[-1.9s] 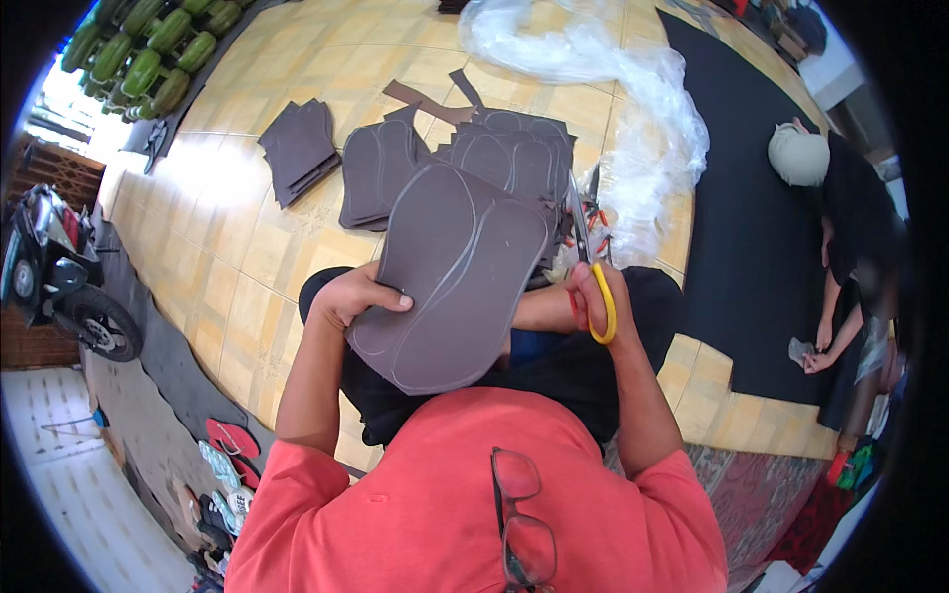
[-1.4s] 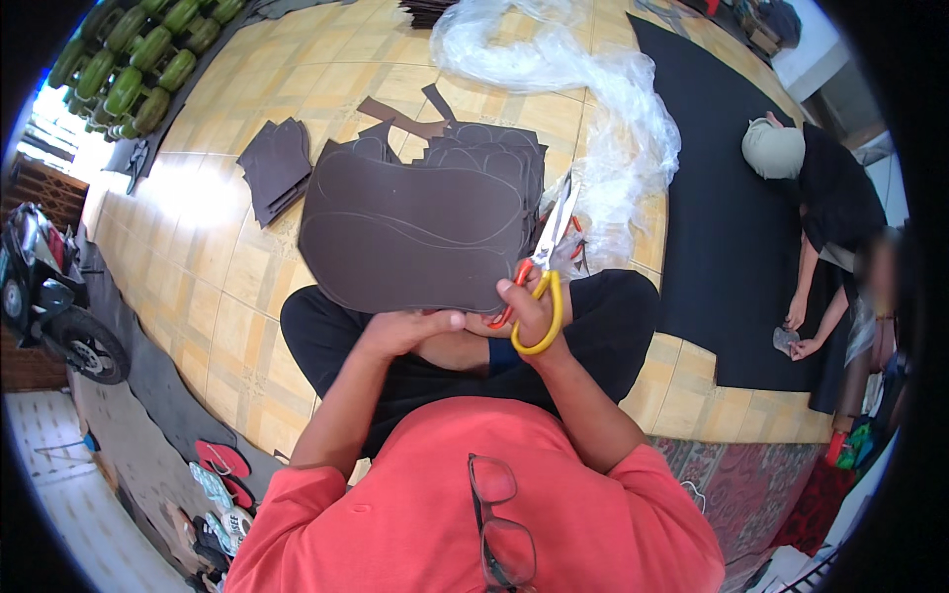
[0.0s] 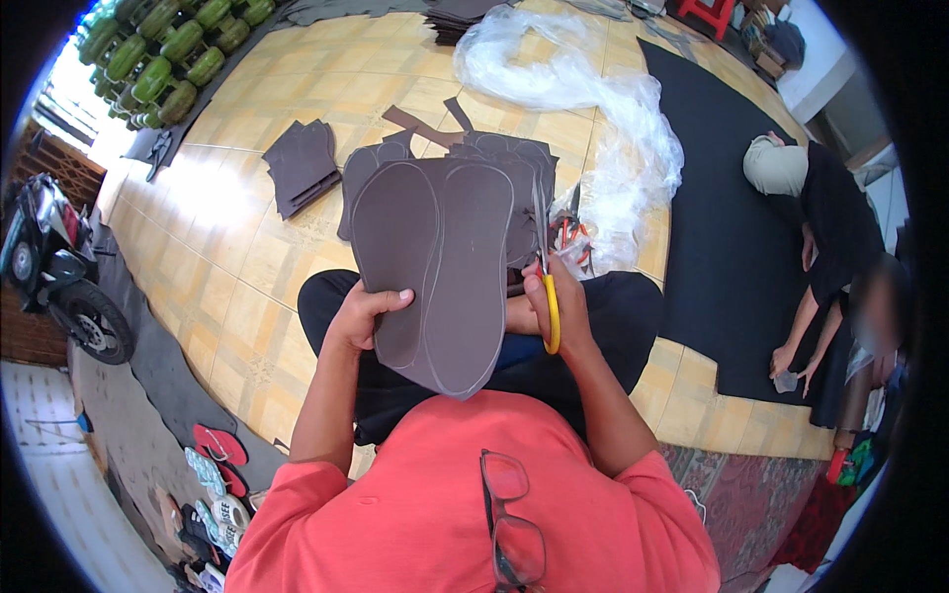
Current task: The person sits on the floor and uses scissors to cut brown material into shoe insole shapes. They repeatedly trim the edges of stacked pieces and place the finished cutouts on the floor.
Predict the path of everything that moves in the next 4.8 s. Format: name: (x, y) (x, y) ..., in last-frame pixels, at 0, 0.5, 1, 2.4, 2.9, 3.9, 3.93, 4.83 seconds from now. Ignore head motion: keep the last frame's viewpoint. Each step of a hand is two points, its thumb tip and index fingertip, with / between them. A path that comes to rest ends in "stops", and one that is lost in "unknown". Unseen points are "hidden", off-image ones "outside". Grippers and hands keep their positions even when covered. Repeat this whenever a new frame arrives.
yellow and orange handled scissors: (546, 270) (549, 272) (590, 277) (579, 271) (548, 260) (525, 265) (527, 266) (552, 256)
brown sheet with insole outlines: (434, 271) (440, 287) (401, 230) (380, 175) stops
brown sheet with insole outlines: (519, 166) (519, 166) (519, 166) (522, 136) (442, 157) (346, 196) (350, 194) (449, 248)
left hand: (409, 295)/(417, 269) (408, 308)/(416, 281) (378, 243)/(383, 228) (475, 179)/(464, 171) (448, 225)/(442, 204) (409, 245)/(408, 223) (408, 245)/(407, 223) (419, 301)/(428, 275)
right hand: (525, 278)/(533, 278) (529, 284)/(545, 286) (579, 289)/(579, 306) (568, 279)/(570, 297) (535, 264)/(537, 267) (513, 272)/(516, 288) (515, 274)/(518, 290) (531, 264)/(545, 261)

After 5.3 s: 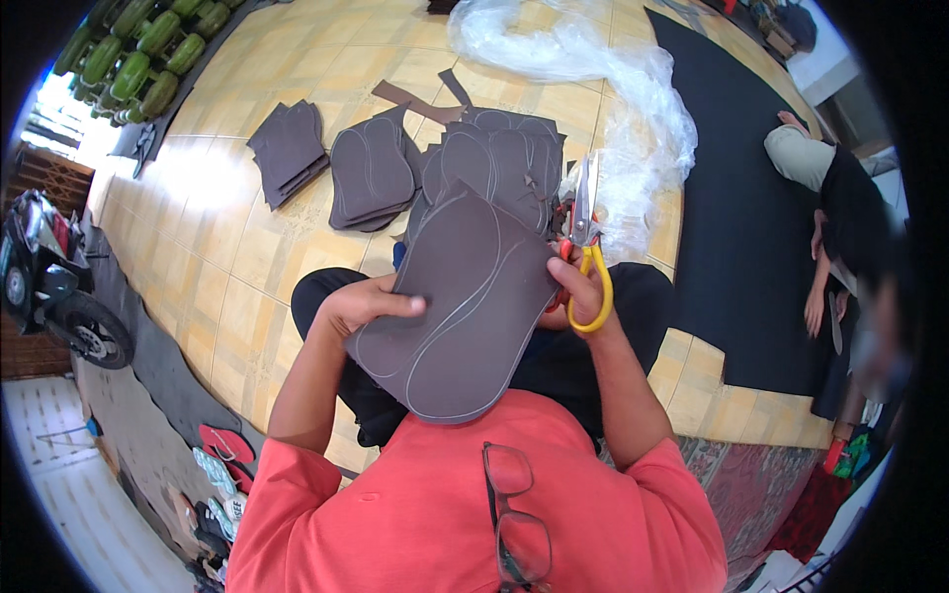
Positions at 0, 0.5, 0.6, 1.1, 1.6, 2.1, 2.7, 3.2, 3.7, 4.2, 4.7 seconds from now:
yellow and orange handled scissors: (583, 246) (546, 261) (559, 255) (541, 256) (539, 259) (541, 264) (549, 253) (557, 253) (571, 259) (580, 260) (576, 254)
brown sheet with insole outlines: (452, 304) (411, 181) (401, 175) (398, 179) (409, 182) (404, 177) (442, 248) (455, 266) (426, 246) (373, 173) (363, 171)
brown sheet with insole outlines: (497, 166) (497, 166) (497, 166) (497, 166) (497, 166) (497, 166) (497, 166) (497, 166) (497, 166) (497, 166) (523, 181)
left hand: (410, 294)/(430, 285) (448, 241)/(437, 212) (430, 236)/(420, 207) (425, 242)/(416, 214) (428, 242)/(417, 214) (415, 236)/(408, 208) (412, 286)/(418, 250) (416, 302)/(426, 265) (380, 269)/(396, 234) (349, 187)/(330, 181) (472, 223)/(443, 211)
right hand: (557, 260)/(553, 262) (519, 270)/(514, 274) (538, 259)/(530, 264) (516, 267)/(532, 263) (521, 270)/(522, 265) (524, 273)/(532, 287) (534, 261)/(537, 262) (536, 263)/(548, 261) (565, 269)/(564, 294) (572, 264)/(568, 288) (567, 262)/(565, 284)

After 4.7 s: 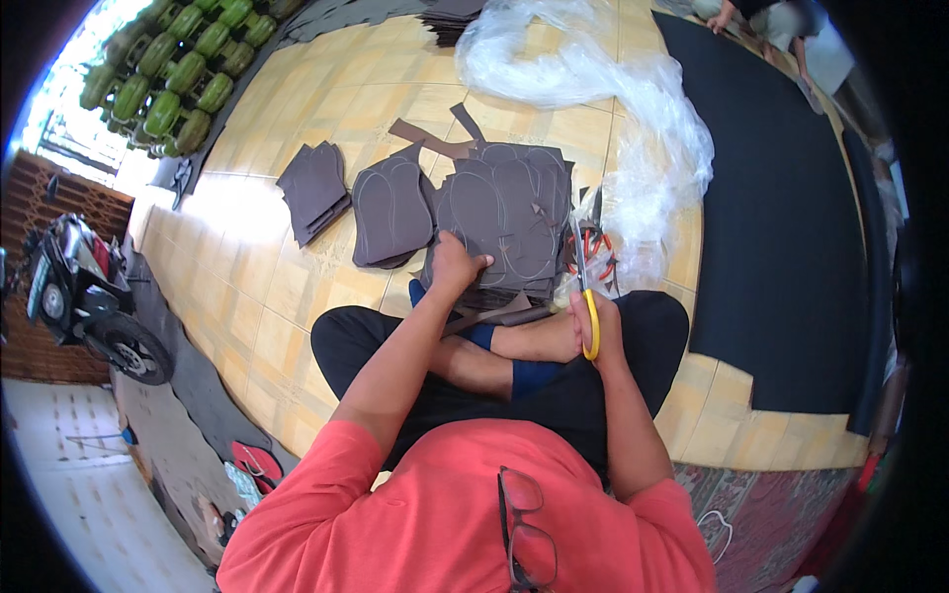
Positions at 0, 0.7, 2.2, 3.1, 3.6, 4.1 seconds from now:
yellow and orange handled scissors: (584, 285) (590, 284) (557, 286) (567, 288) (572, 288) (569, 266)
brown sheet with insole outlines: (497, 222) (555, 223) (314, 271) (331, 394) (237, 390) (330, 396)
left hand: (486, 257)/(457, 247) (498, 236)/(486, 234) (433, 252)/(432, 233) (427, 317)/(435, 280) (413, 328)/(430, 292) (422, 325)/(444, 311)
right hand: (574, 293)/(574, 315) (576, 289)/(575, 312) (536, 293)/(545, 304) (547, 295)/(559, 292) (558, 300)/(574, 304) (552, 274)/(542, 269)

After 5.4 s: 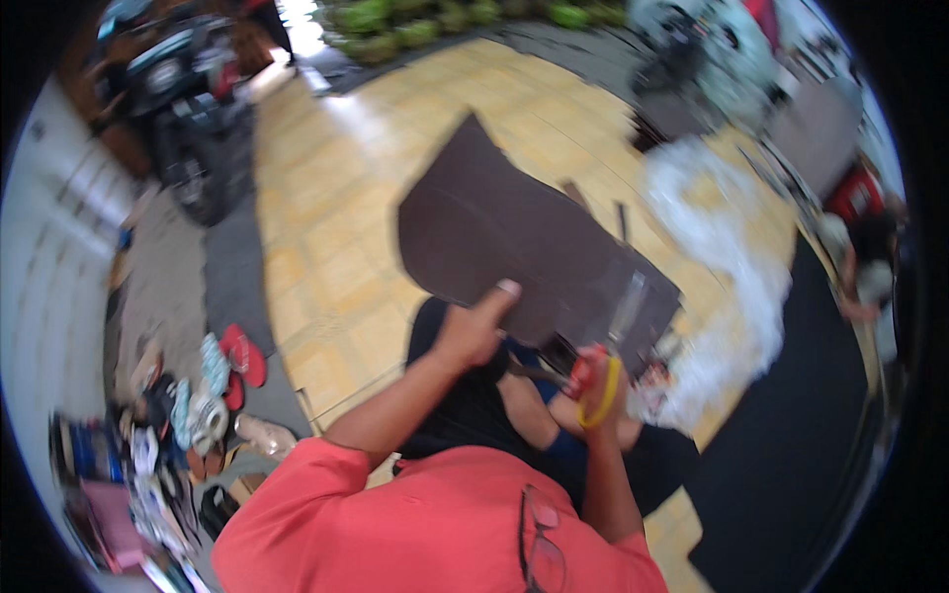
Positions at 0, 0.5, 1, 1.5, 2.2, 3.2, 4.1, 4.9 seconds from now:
yellow and orange handled scissors: (609, 351) (619, 363) (619, 357) (623, 368) (635, 367) (655, 408) (664, 353) (647, 335)
brown sheet with insole outlines: (504, 242) (529, 247) (526, 250) (535, 267) (539, 342) (540, 330) (530, 246) (530, 246)
left hand: (514, 286)/(512, 268) (534, 300)/(532, 273) (530, 300)/(523, 270) (527, 292)/(527, 272) (514, 345)/(523, 326) (524, 316)/(530, 303) (481, 298)/(470, 289) (457, 318)/(442, 312)
right hand: (593, 351)/(590, 357) (603, 360)/(611, 359) (600, 359)/(610, 356) (606, 373)/(606, 382) (618, 370)/(626, 372) (650, 410)/(632, 424) (657, 342)/(652, 359) (639, 330)/(635, 348)

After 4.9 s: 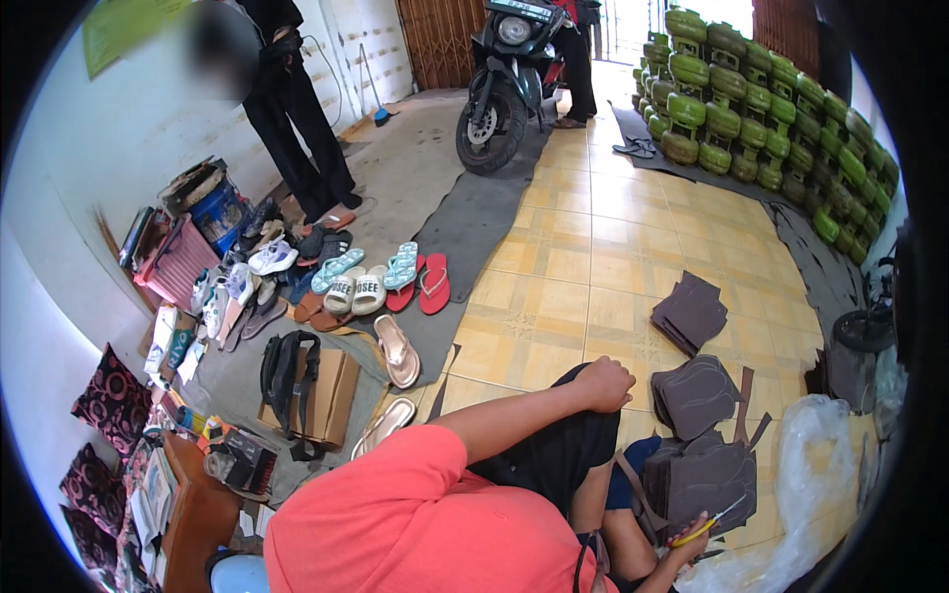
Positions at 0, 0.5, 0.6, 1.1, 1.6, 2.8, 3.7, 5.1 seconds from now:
yellow and orange handled scissors: (710, 522) (683, 514) (687, 516) (670, 568) (680, 562) (707, 509) (702, 531) (697, 529)
brown sheet with insole outlines: (709, 482) (709, 482) (709, 482) (709, 482) (698, 487) (728, 391) (699, 449) (699, 439)
left hand: (629, 400)/(621, 387) (631, 403)/(625, 391) (630, 404)/(625, 392) (678, 478)/(683, 461) (670, 481)/(684, 452) (712, 439)/(721, 416) (673, 443)/(685, 434) (667, 491)/(686, 476)
right hand: (710, 513)/(694, 525) (676, 508)/(671, 523) (679, 514)/(673, 528) (671, 558)/(655, 565) (678, 554)/(662, 559) (701, 498)/(700, 505) (697, 521)/(688, 526) (680, 514)/(680, 514)

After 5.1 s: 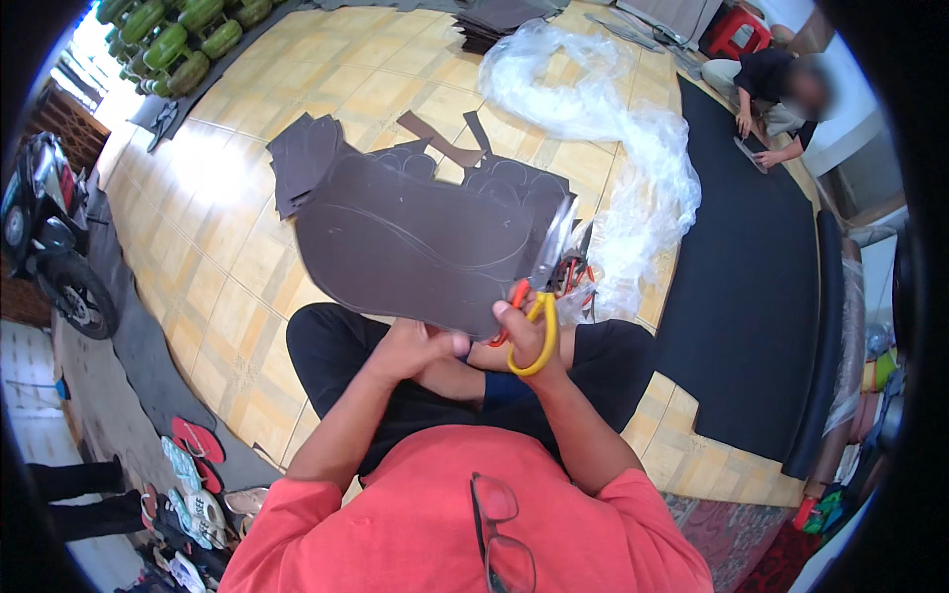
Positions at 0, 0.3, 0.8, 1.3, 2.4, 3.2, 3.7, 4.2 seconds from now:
yellow and orange handled scissors: (537, 291) (530, 287) (519, 289) (515, 294) (543, 284) (539, 293) (547, 305) (586, 309)
brown sheet with insole outlines: (418, 245) (376, 207) (379, 207) (383, 213) (442, 296) (440, 296) (421, 294) (410, 243)
left hand: (458, 325)/(454, 286) (404, 265)/(395, 237) (401, 274)/(392, 245) (397, 270)/(384, 243) (401, 335)/(408, 297) (394, 328)/(408, 295) (372, 320)/(392, 290) (378, 259)/(385, 241)
right hand: (501, 309)/(503, 304) (514, 292)/(508, 292) (496, 298)/(507, 295) (497, 303)/(503, 304) (523, 294)/(531, 282) (524, 300)/(528, 293) (531, 313)/(547, 323) (578, 312)/(568, 331)

